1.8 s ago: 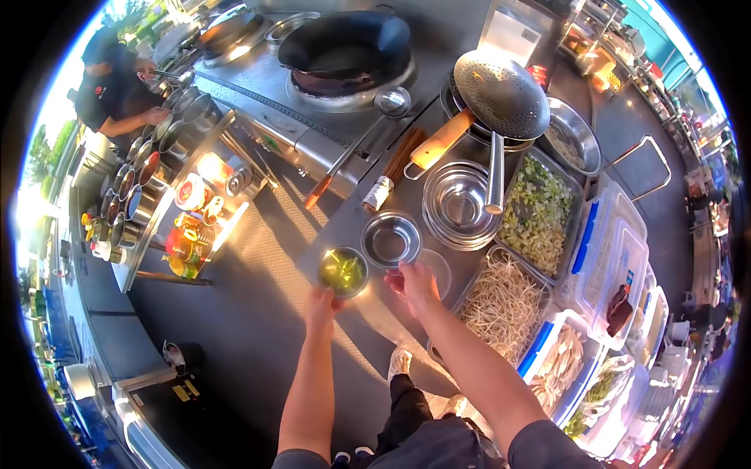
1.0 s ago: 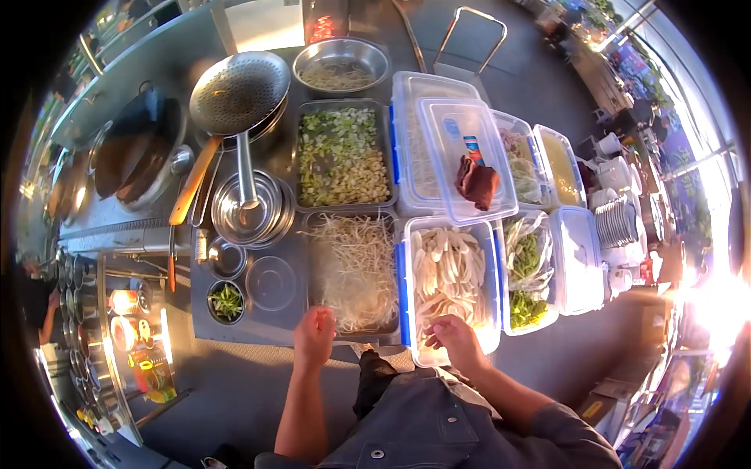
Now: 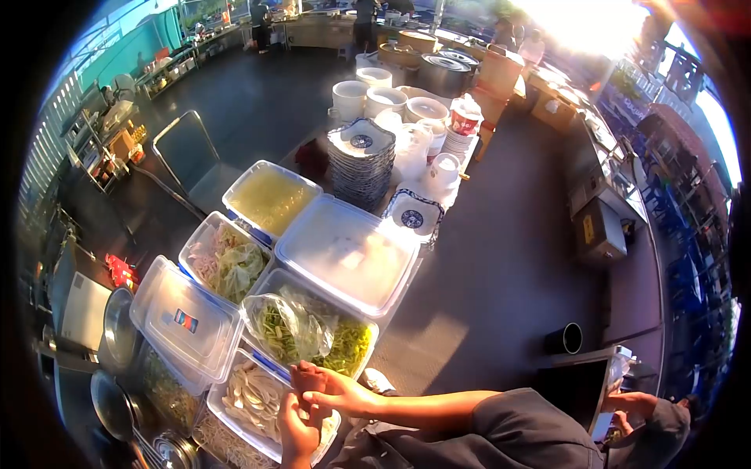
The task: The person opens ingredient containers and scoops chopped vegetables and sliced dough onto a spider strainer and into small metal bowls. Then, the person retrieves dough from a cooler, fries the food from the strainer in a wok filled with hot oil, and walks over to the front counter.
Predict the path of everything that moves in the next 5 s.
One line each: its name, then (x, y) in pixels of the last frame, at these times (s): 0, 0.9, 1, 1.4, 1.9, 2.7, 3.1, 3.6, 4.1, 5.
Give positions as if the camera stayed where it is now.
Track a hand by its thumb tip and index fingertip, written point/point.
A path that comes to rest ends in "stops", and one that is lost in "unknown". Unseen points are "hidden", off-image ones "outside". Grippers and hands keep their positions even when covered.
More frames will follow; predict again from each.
reddish-brown cloth: (307, 381) (369, 406) (371, 403) (370, 394) (372, 385) outside outside outside outside hidden
clear plastic lid with red and blue sticker: (188, 319) (192, 313) (192, 310) (212, 301) (297, 331) stops
perforated steel skimmer: (111, 405) (111, 405) (111, 405) (111, 405) (111, 405) (111, 405) (111, 405) (113, 405) (89, 388) (115, 412)
wire spider strainer with wooden handle: (146, 467) (146, 467) (146, 467) (146, 467) (146, 467) (146, 467) (146, 467) (146, 467) (121, 450) hidden
left hand: (303, 402)/(296, 393) (202, 366)/(210, 374) (200, 364)/(209, 369) (218, 370)/(218, 361) (306, 393)/(301, 388) outside outside outside outside unknown
right hand: (312, 393)/(306, 371) (375, 407)/(371, 393) (376, 404)/(372, 390) (374, 392)/(373, 379) (377, 386)/(375, 373) outside outside (155, 456)/(158, 454) (134, 467)/(136, 466) (145, 459)/(150, 456)

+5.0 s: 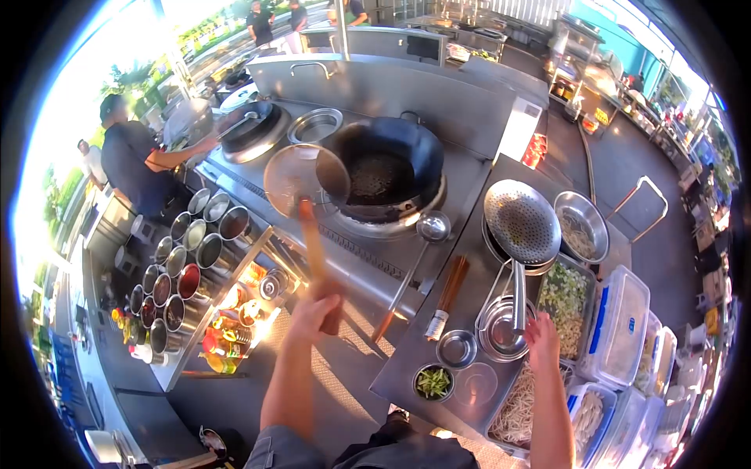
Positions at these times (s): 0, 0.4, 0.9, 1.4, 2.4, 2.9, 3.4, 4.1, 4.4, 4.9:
reddish-brown cloth: (327, 307) (271, 305) (248, 259) (258, 273) (287, 308) outside (558, 450) (631, 359) stops
wire spider strainer with wooden handle: (307, 202) (260, 229) (234, 196) (260, 168) (364, 186) (594, 449) outside (649, 438) (648, 423) (642, 420)
left hand: (335, 298)/(337, 289) (269, 295)/(274, 286) (249, 248)/(249, 245) (240, 200)/(236, 198) (285, 307)/(299, 292) outside (579, 455)/(582, 446) (620, 395)/(616, 377) (598, 425)/(595, 401) (592, 417)/(593, 399)
right hand: (547, 317)/(537, 315) (545, 395)/(534, 394) (464, 425)/(455, 424) (396, 456)/(397, 457) outside outside outside outside outside outside

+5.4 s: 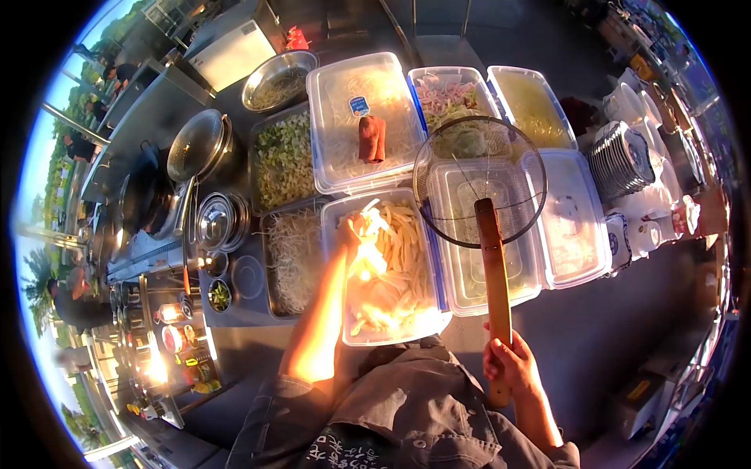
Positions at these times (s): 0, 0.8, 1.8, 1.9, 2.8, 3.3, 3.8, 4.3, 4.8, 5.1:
wire spider strainer with wooden handle: (483, 204) (446, 233) (470, 223) (470, 224) (452, 244) (461, 243) (460, 244) (431, 256) (441, 249) (428, 255)
handful of white dough strips: (371, 238) (434, 208) (458, 194) (458, 196) hidden hidden hidden hidden hidden hidden
handful of white dough strips: hidden hidden (385, 247) (395, 248) (438, 219) (442, 215) (441, 217) hidden hidden hidden
handful of white dough strips: hidden hidden hidden hidden hidden (381, 295) (364, 263) (402, 220) (422, 220) (412, 223)
left hand: (369, 228)/(361, 216) (357, 217)/(346, 201) (384, 259)/(387, 235) (381, 260)/(380, 237) (366, 250)/(357, 229) (379, 302)/(386, 282) (349, 265)/(350, 243) (382, 218)/(381, 197) (343, 263)/(339, 247) (342, 248)/(339, 240)
right hand: (496, 340)/(489, 327) (489, 357)/(474, 346) (505, 352)/(490, 341) (506, 352)/(491, 341) (495, 366)/(479, 356) (504, 364)/(487, 354) (499, 365)/(486, 354) (480, 375)/(466, 364) (477, 378)/(463, 365) (463, 388)/(451, 372)

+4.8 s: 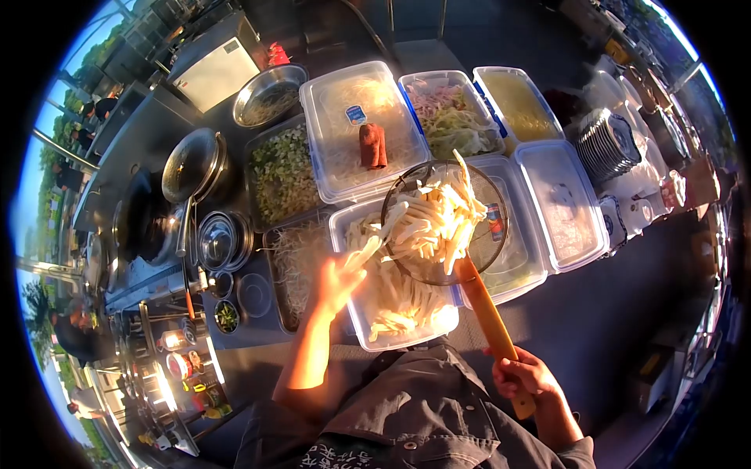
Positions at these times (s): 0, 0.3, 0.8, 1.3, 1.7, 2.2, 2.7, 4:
wire spider strainer with wooden handle: (455, 244) (444, 250) (454, 255) (459, 257) (372, 252) (154, 228) (155, 204) hidden
handful of white dough strips: (434, 218) (425, 222) (436, 228) (440, 231) (341, 229) (141, 212) (148, 189) hidden
single white dough strip: (363, 254) (376, 257) (402, 260) (438, 397) hidden hidden hidden hidden
left hand: (360, 268)/(353, 253) (357, 253)/(354, 246) (389, 269)/(386, 262) (391, 395)/(392, 390) outside (121, 387)/(122, 374) (166, 364)/(168, 356) (451, 414)/(453, 409)
right hand: (506, 362)/(489, 352) (494, 373)/(479, 361) (505, 375)/(487, 365) (518, 366)/(500, 358) (467, 364)/(451, 354) (191, 286)/(193, 284) (160, 229)/(162, 233) (488, 465)/(489, 453)

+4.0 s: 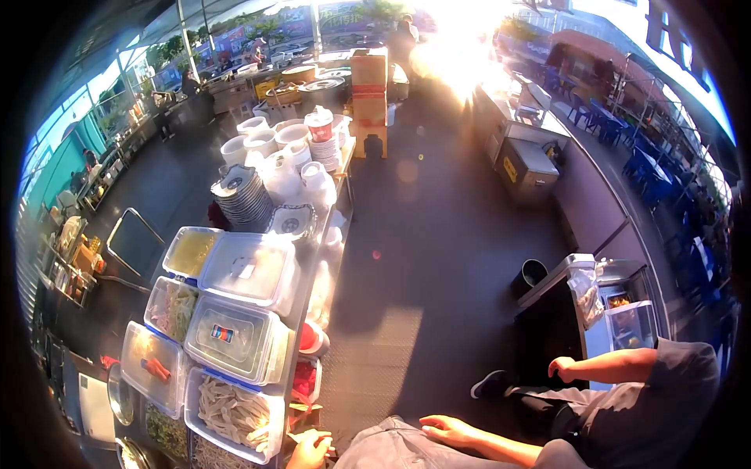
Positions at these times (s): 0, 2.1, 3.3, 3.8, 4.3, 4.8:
left hand: (330, 442)/(333, 438) (415, 97)/(415, 99) (414, 71)/(414, 73) (409, 65)/(409, 66) (411, 62)/(411, 62) (420, 62)/(420, 62)
right hand: (422, 430)/(420, 420) (472, 117)/(472, 120) (446, 67)/(446, 70) (447, 70)/(447, 71) (438, 67)/(438, 68) (435, 67)/(436, 68)

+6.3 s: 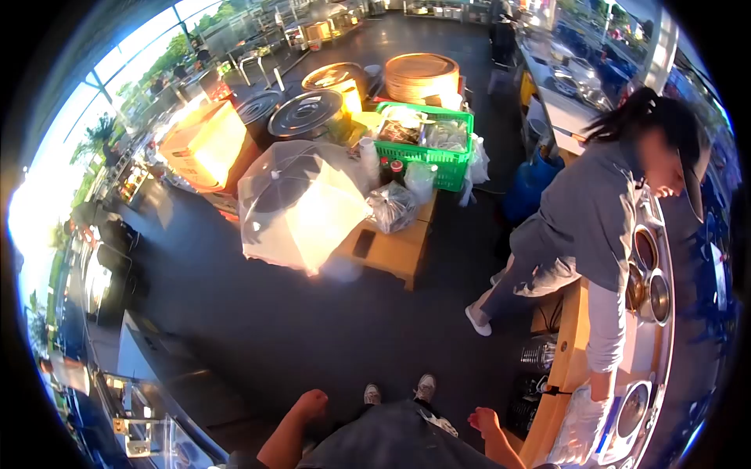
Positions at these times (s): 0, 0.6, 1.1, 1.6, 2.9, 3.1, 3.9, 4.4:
left hand: (326, 396)/(327, 397) (239, 416)/(241, 411) outside outside outside outside outside outside
right hand: (476, 408)/(474, 409) (308, 362)/(311, 362) (239, 391)/(242, 389) (227, 413)/(230, 409) outside outside outside outside

